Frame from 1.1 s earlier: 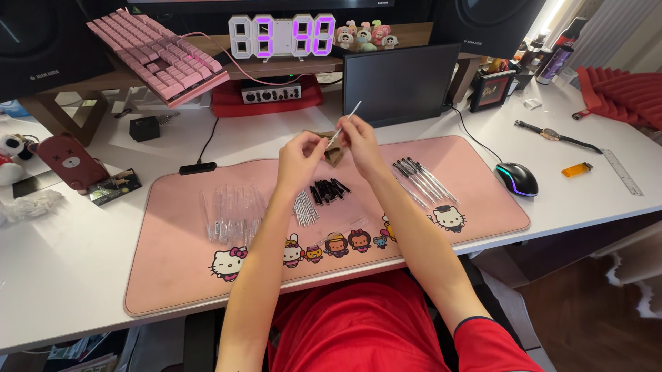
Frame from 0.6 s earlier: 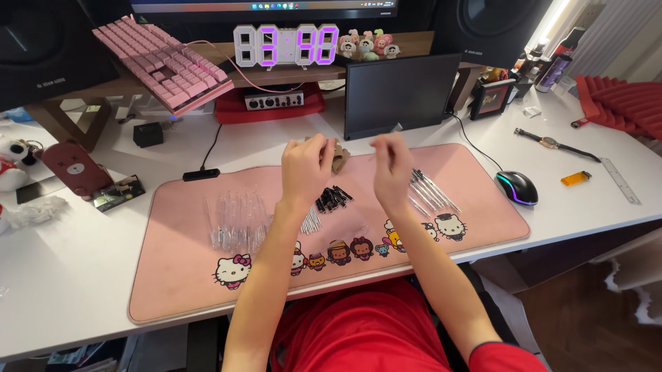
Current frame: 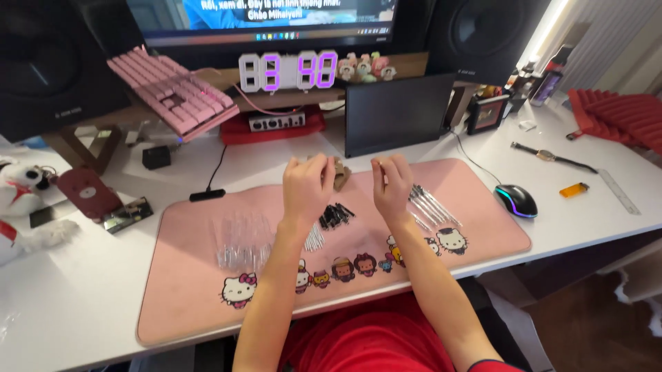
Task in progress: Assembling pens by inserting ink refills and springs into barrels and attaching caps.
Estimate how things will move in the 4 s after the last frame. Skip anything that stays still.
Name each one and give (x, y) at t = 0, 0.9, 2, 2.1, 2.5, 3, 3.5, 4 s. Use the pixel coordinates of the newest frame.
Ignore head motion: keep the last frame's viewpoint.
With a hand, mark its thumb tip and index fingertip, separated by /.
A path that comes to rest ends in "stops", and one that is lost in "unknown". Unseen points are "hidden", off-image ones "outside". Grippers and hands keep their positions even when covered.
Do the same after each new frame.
white ink refill: (395, 142) (401, 128) (392, 135) (390, 136) (376, 144) (370, 148) (365, 150) (345, 165)
clear pen barrel: (353, 246) hidden (344, 178) (335, 175) (338, 184) (339, 189) (337, 190) (332, 191)
left hand: (333, 157)/(326, 179) (366, 248)/(353, 234) (345, 179)/(345, 180) (336, 174)/(338, 175) (336, 184)/(340, 186) (339, 189)/(342, 192) (338, 187)/(341, 191) (336, 182)/(335, 190)
right hand: (375, 160)/(374, 164) (396, 133)/(393, 118) (397, 133)/(417, 115) (394, 135)/(412, 118) (381, 141)/(396, 122) (376, 144)/(390, 124) (370, 147)/(382, 127) (350, 157)/(352, 148)

